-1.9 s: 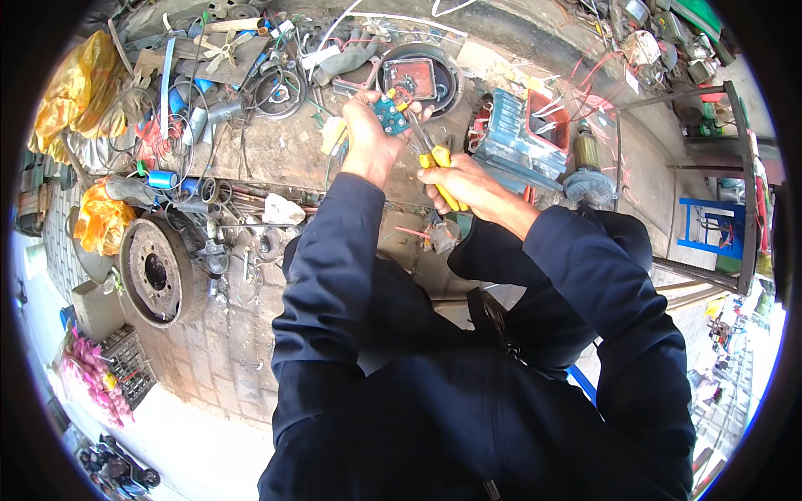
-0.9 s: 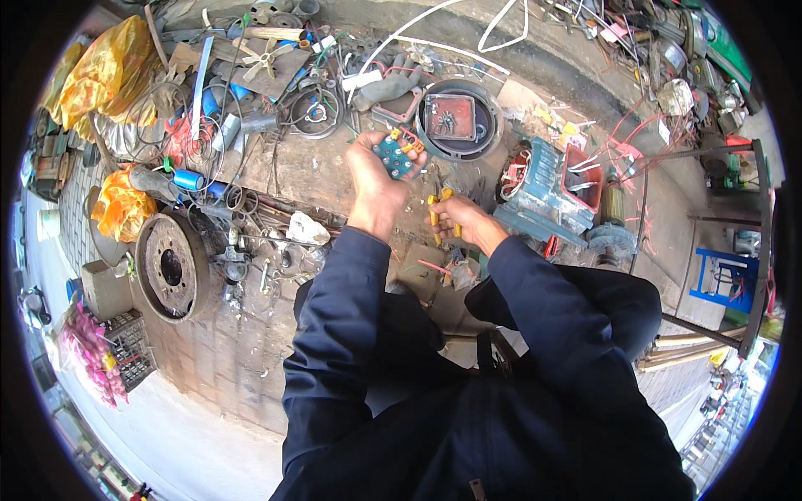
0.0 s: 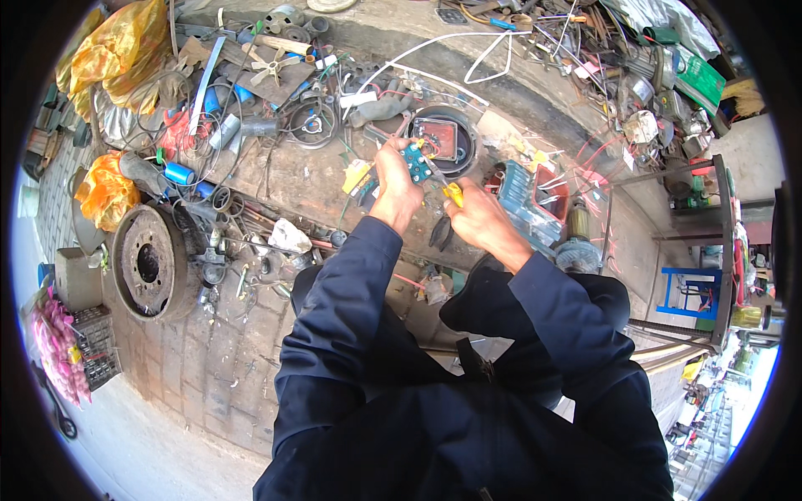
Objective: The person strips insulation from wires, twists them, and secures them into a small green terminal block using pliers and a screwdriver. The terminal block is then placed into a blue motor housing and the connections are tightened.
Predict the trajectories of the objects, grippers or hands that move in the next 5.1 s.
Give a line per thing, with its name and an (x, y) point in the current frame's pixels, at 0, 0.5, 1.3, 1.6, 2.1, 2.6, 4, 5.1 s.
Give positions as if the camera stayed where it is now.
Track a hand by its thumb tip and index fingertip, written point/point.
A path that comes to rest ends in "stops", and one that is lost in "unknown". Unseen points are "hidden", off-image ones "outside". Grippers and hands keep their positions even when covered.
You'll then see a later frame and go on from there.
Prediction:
small green terminal block: (416, 162) (420, 163) (412, 168) (409, 172) (386, 172) (397, 165) (422, 170) (407, 205)
yellow-handled pliers: (451, 190) (453, 193) (442, 197) (439, 202) (424, 223) (436, 197) (446, 189) (432, 224)
left hand: (402, 140)/(412, 138) (404, 142)/(416, 140) (396, 149)/(411, 148) (392, 149)/(405, 148) (372, 150)/(383, 152) (384, 144)/(395, 144) (409, 146)/(421, 149) (400, 188)/(408, 191)
right hand: (448, 203)/(460, 190) (445, 201)/(458, 190) (433, 209)/(440, 212) (425, 214)/(434, 223) (409, 218)/(410, 226) (422, 210)/(424, 213) (431, 198)/(439, 201) (416, 228)/(416, 235)

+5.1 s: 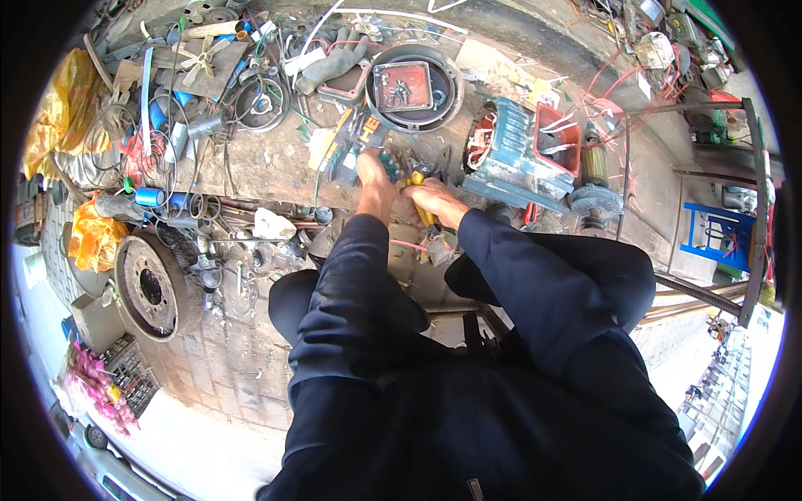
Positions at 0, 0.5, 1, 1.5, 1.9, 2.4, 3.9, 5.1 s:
small green terminal block: (388, 165) (359, 165) (337, 179) (385, 183) (396, 157) (341, 144) (330, 146) (364, 160)
yellow-handled pliers: (417, 187) (400, 197) (410, 253) (419, 272) stops
dark gray-handled pliers: (445, 167) (445, 167) (445, 167) (445, 167) (445, 167) (445, 167) (485, 209) (406, 233)
left hand: (377, 147)/(386, 150) (336, 151)/(353, 144) (293, 157)/(327, 147) (345, 146)/(374, 141) (363, 110)/(397, 114) (319, 120)/(341, 121) (307, 121)/(340, 116) (343, 130)/(386, 130)
right hand: (401, 192)/(404, 199) (388, 209)/(393, 208) (399, 215)/(407, 215) (402, 200)/(416, 180) (409, 173)/(421, 164) (407, 157)/(415, 163) (464, 256)/(451, 243) (419, 276)/(388, 284)

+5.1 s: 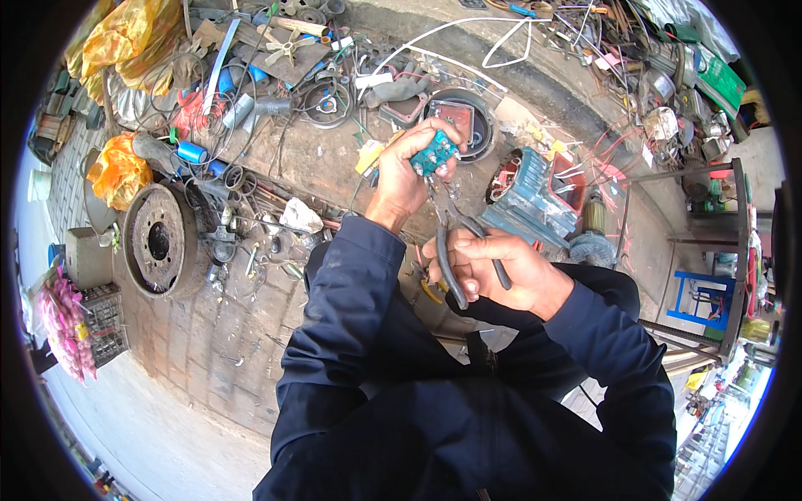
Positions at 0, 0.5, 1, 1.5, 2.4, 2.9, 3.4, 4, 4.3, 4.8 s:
small green terminal block: (434, 154) (433, 154) (438, 158) (439, 155) (433, 152) (435, 154) (427, 153) (433, 157) (436, 159) (447, 166)
dark gray-handled pliers: (451, 217) (449, 220) (452, 225) (467, 214) (456, 211) (468, 224) (464, 204) (464, 206) (465, 208) (470, 210)
left hand: (427, 127)/(453, 138) (425, 128)/(453, 138) (435, 137)/(458, 146) (433, 143)/(442, 149) (429, 131)/(449, 136) (433, 138)/(447, 143) (425, 134)/(444, 138) (431, 136)/(451, 143) (435, 139)/(453, 146) (447, 150)/(458, 158)
right hand: (463, 242)/(430, 254) (463, 240)/(428, 253) (458, 246)/(435, 258) (482, 243)/(489, 224) (469, 222)/(442, 234) (473, 247)/(463, 239) (475, 222)/(452, 227) (474, 223)/(450, 230) (471, 227)/(451, 233) (474, 237)/(481, 224)

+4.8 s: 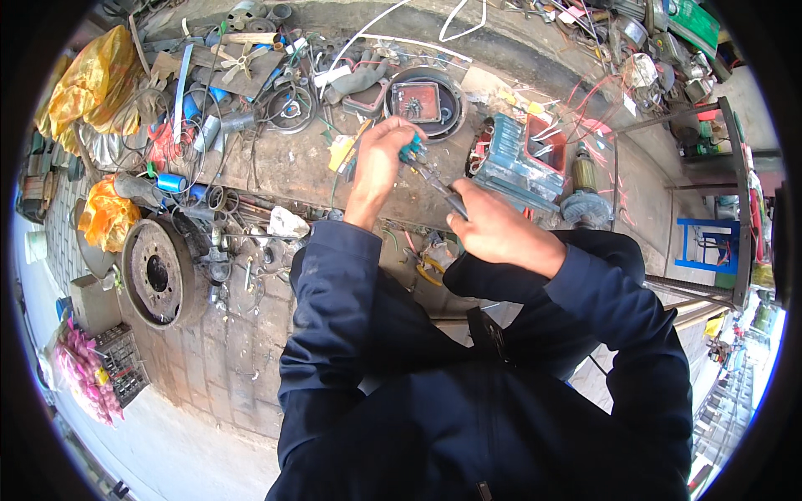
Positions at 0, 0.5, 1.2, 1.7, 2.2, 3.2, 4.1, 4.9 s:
small green terminal block: (411, 149) (390, 142) (416, 152) (390, 141) (392, 142) (397, 141) (409, 151) (316, 149)
dark gray-handled pliers: (442, 189) (433, 188) (441, 186) (436, 179) (438, 177) (443, 183) (444, 178) (403, 182)
left hand: (408, 132)/(422, 139) (385, 120)/(404, 123) (412, 137)/(422, 147) (385, 119)/(404, 124) (387, 122)/(409, 124) (390, 125)/(405, 129) (404, 136)/(414, 144) (296, 134)/(315, 125)
right hand: (452, 216)/(458, 201) (445, 202)/(425, 213) (466, 214)/(468, 202) (451, 199)/(431, 206) (453, 189)/(431, 201) (447, 195)/(440, 204) (471, 204)/(468, 188) (393, 199)/(417, 186)

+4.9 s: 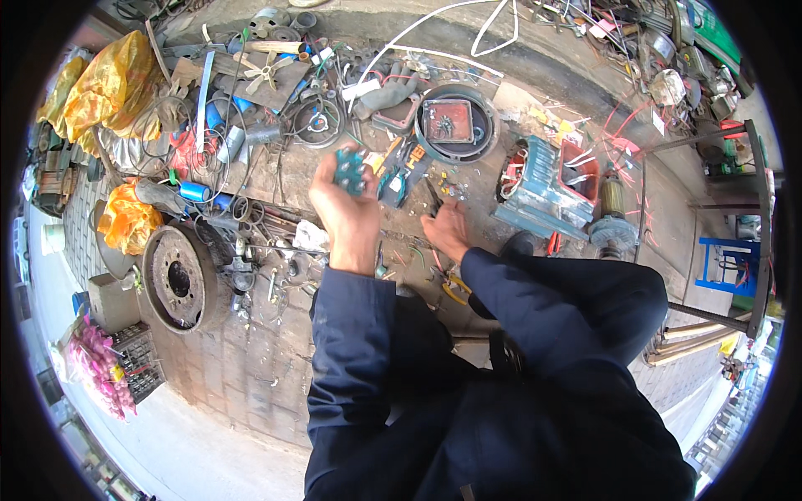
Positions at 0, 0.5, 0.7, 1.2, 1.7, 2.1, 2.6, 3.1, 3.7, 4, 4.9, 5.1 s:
small green terminal block: (350, 172) (352, 175) (368, 164) (425, 166) (431, 170) (461, 143) (415, 146) (392, 151) (451, 186) (458, 165) stops
left hand: (329, 155)/(349, 146) (327, 160)/(343, 149) (346, 149)/(361, 139) (406, 144)/(424, 135) (419, 147)/(426, 139) (439, 127)/(442, 121) (401, 154)/(402, 144) (372, 158)/(378, 154) (433, 170)/(439, 165) (442, 147)/(451, 147) (450, 144)/(458, 143) (449, 144)/(456, 145)
right hand: (424, 218)/(449, 205) (401, 155)/(416, 154) (399, 124)/(401, 131) (436, 146)/(454, 136) (447, 143)/(456, 136) (473, 112)/(479, 117) (417, 126)/(426, 128) (378, 126)/(387, 125) (454, 154)/(464, 153) (466, 141)/(474, 147) (474, 154)/(480, 163) (471, 152)/(478, 161)

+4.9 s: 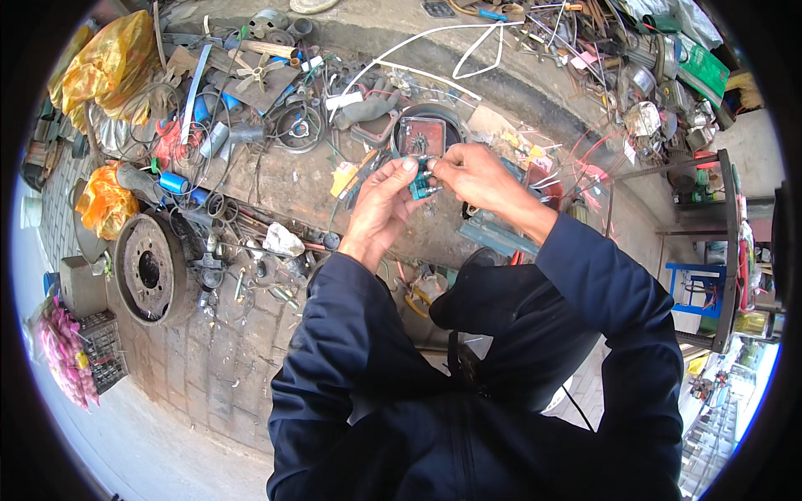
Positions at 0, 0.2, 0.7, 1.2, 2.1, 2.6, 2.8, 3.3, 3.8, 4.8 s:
left hand: (410, 161)/(418, 161) (408, 161)/(416, 163) (407, 158)/(415, 164) (397, 155)/(409, 158) (393, 154)/(404, 155) (391, 155)/(402, 157) (393, 155)/(406, 157) (400, 161)/(415, 163) (403, 165)/(416, 165) (407, 167)/(413, 168)
right hand: (433, 172)/(438, 181) (430, 170)/(437, 180) (433, 173)/(438, 180) (434, 171)/(439, 180) (422, 178)/(427, 179) (424, 177)/(433, 181) (425, 165)/(434, 174) (425, 161)/(435, 166) (424, 161)/(432, 164) (427, 154)/(437, 169)

